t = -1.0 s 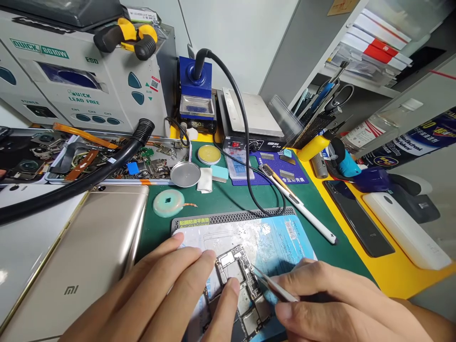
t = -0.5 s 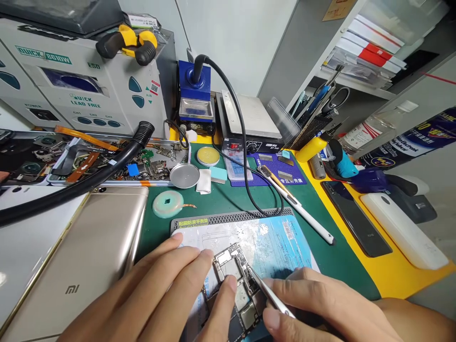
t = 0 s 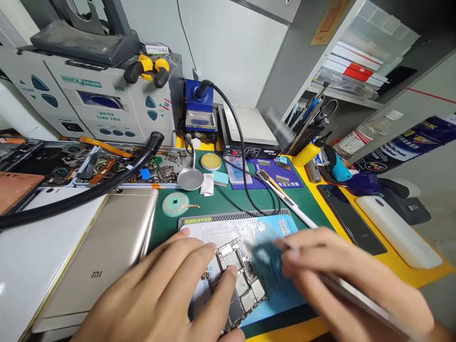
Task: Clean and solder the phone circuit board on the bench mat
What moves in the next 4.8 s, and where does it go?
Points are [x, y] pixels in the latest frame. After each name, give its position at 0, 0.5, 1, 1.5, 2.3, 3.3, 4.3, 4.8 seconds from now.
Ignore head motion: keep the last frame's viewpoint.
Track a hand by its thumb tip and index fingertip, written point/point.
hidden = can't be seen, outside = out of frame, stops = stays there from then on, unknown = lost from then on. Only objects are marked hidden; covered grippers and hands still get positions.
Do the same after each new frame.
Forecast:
metal tweezers: [341, 287] [330, 175] [311, 176] [298, 189] stops
gray-handled soldering iron: [202, 89] [202, 89] [202, 89] [202, 89] [208, 77] [306, 125] [319, 123] [322, 123]
phone circuit board: [236, 284] [229, 292] [225, 290] [223, 284] [222, 284] [214, 283] stops
left hand: [231, 313]/[228, 274] [216, 315]/[235, 266] [205, 318]/[236, 277] [209, 321]/[232, 268] [208, 322]/[228, 275] [236, 237]/[217, 204] [236, 215]/[218, 195] [228, 223]/[218, 198]
right hand: [294, 261]/[284, 268] [300, 185]/[306, 190] [291, 191]/[294, 183] [276, 175]/[278, 172] [177, 57]/[189, 63] [335, 122]/[350, 126] [353, 125]/[374, 124] [357, 124]/[378, 123]

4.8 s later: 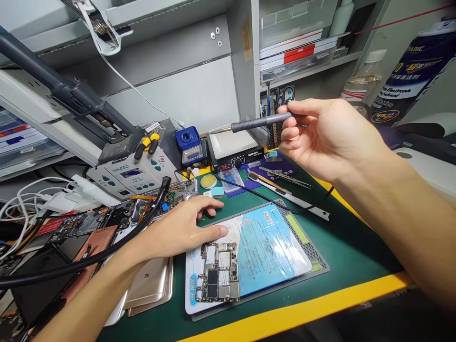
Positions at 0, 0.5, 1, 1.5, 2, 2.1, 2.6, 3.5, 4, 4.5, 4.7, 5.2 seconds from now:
gray-handled soldering iron: [261, 122] [263, 119] [264, 119] [265, 118] [265, 118] [265, 117] [266, 116] [266, 116] [266, 117] [267, 116] [269, 116] [253, 155]
left hand: [224, 225]/[219, 207] [228, 224]/[222, 205] [236, 222]/[229, 202] [227, 215]/[218, 209] [232, 221]/[220, 216] [232, 218]/[221, 216] [230, 226]/[228, 230] [228, 227]/[224, 226] [231, 228]/[223, 221] [211, 223]/[209, 227] [202, 279]/[211, 240] [206, 301]/[202, 256]
right hand: [288, 110]/[287, 108] [288, 108]/[290, 108] [290, 105]/[292, 103] [291, 106]/[296, 101] [292, 105]/[297, 101] [293, 105]/[297, 100] [293, 104]/[303, 99] [293, 104]/[296, 101] [293, 103]/[295, 102] [291, 103]/[303, 102] [291, 101]/[303, 101] [243, 140]/[251, 148]

